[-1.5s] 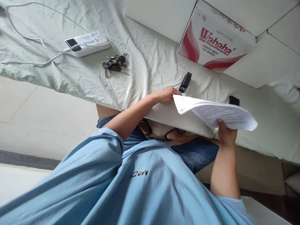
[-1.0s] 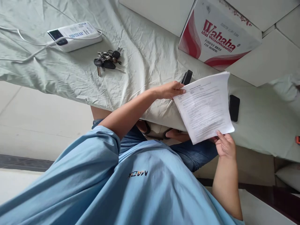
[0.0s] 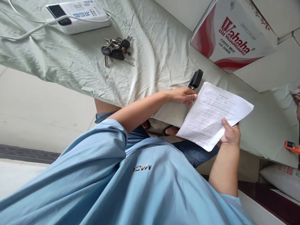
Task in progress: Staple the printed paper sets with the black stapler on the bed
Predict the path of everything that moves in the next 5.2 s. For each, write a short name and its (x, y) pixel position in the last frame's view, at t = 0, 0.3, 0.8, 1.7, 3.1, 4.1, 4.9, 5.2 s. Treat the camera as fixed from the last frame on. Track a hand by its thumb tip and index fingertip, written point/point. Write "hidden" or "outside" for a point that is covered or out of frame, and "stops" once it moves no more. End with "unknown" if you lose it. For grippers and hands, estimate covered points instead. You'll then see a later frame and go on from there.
stack of printed papers: (213, 116) (206, 117) (202, 116) (200, 117) (196, 120) (193, 120) (190, 118) (190, 117)
left hand: (201, 99)/(192, 102) (196, 93)/(193, 96) (195, 93)/(193, 95) (196, 94)/(192, 95) (195, 93)/(189, 94) (189, 90)/(192, 92) (185, 86)/(187, 82) (185, 86)/(186, 86)
right hand: (221, 118)/(223, 116) (214, 117)/(215, 115) (210, 118)/(211, 116) (208, 118)/(210, 116) (221, 104)/(218, 108) (216, 101)/(213, 106) (212, 99)/(210, 103) (213, 98)/(211, 103)

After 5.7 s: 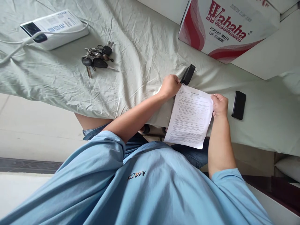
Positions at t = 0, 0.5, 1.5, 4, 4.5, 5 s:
stack of printed papers: (190, 116) (188, 115) (187, 116) (191, 111) (188, 110) (191, 112)
left hand: (177, 85)/(179, 85) (178, 83)/(179, 84) (181, 81)/(187, 80) unknown
right hand: (210, 93)/(211, 98) (211, 95)/(210, 98) (213, 92)/(211, 99) (216, 107)/(213, 109) (215, 107)/(212, 108) (220, 106)/(217, 107)

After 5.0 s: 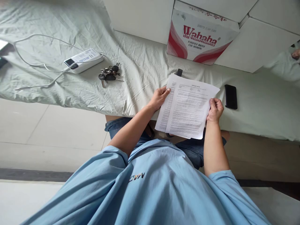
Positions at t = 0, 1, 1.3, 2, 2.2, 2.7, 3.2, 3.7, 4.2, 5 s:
stack of printed papers: (187, 107) (185, 106) (184, 108) (183, 110) (183, 110) (184, 109) (182, 107) (180, 109) (180, 109) (181, 105)
left hand: (172, 88)/(171, 95) (172, 88)/(172, 91) (172, 88)/(171, 89) (170, 84)/(173, 93) (168, 83)/(172, 93) (169, 84)/(173, 93) (166, 85)/(169, 90) (168, 83)/(171, 92) (169, 86)/(172, 91) (165, 85)/(168, 87)
right hand: (211, 98)/(211, 101) (206, 97)/(208, 101) (204, 97)/(207, 101) (202, 101)/(203, 104) (201, 101)/(202, 103) (202, 99)/(202, 102) (204, 96)/(206, 100) (200, 95)/(203, 100) (204, 109)/(205, 111) (179, 129)/(178, 125)

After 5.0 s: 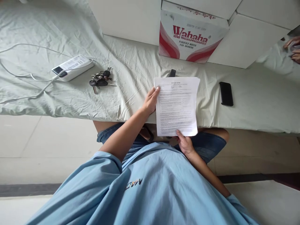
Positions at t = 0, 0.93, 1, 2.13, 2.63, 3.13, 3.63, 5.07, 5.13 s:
stack of printed papers: (177, 106) (195, 92) (197, 88) (200, 102) (188, 101) (185, 115) (181, 115) stops
right hand: (177, 130)/(176, 126) (201, 110)/(203, 106) (201, 110)/(203, 107) (208, 110)/(211, 103) (208, 116)/(209, 115) (194, 94)/(194, 99) (191, 92)/(195, 98) (195, 95)/(196, 98) (195, 95)/(197, 98)

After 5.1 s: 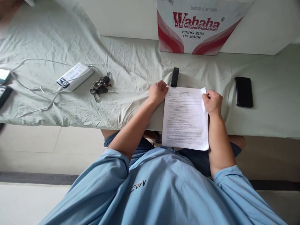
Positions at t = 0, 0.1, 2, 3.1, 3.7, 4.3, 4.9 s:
stack of printed papers: (186, 118) (186, 118) (190, 112) (189, 112) (186, 113) stops
left hand: (165, 89)/(167, 89) (166, 88)/(168, 89) (175, 93)/(171, 95) (171, 87)/(168, 95) (169, 86)/(168, 93) (171, 86)/(168, 94) (171, 87)/(168, 95)
right hand: (203, 95)/(205, 99) (204, 95)/(206, 99) (213, 91)/(214, 94) (212, 90)/(214, 96) (209, 90)/(212, 93) stops

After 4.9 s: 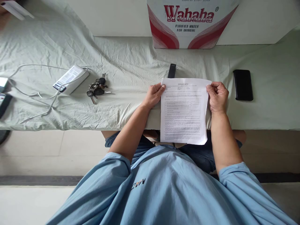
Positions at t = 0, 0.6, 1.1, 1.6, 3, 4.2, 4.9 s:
stack of printed papers: (184, 111) (182, 108) (181, 104) (187, 104) (201, 101) (189, 118) (189, 114)
left hand: (167, 84)/(165, 92) (165, 82)/(162, 92) (161, 78)/(161, 88) (165, 79)/(168, 88) unknown
right hand: (206, 86)/(208, 86) (206, 84)/(208, 84) (205, 129)/(202, 130) (197, 134)/(193, 129) (211, 127)/(211, 123) (192, 91)/(198, 93) (199, 87)/(206, 95)

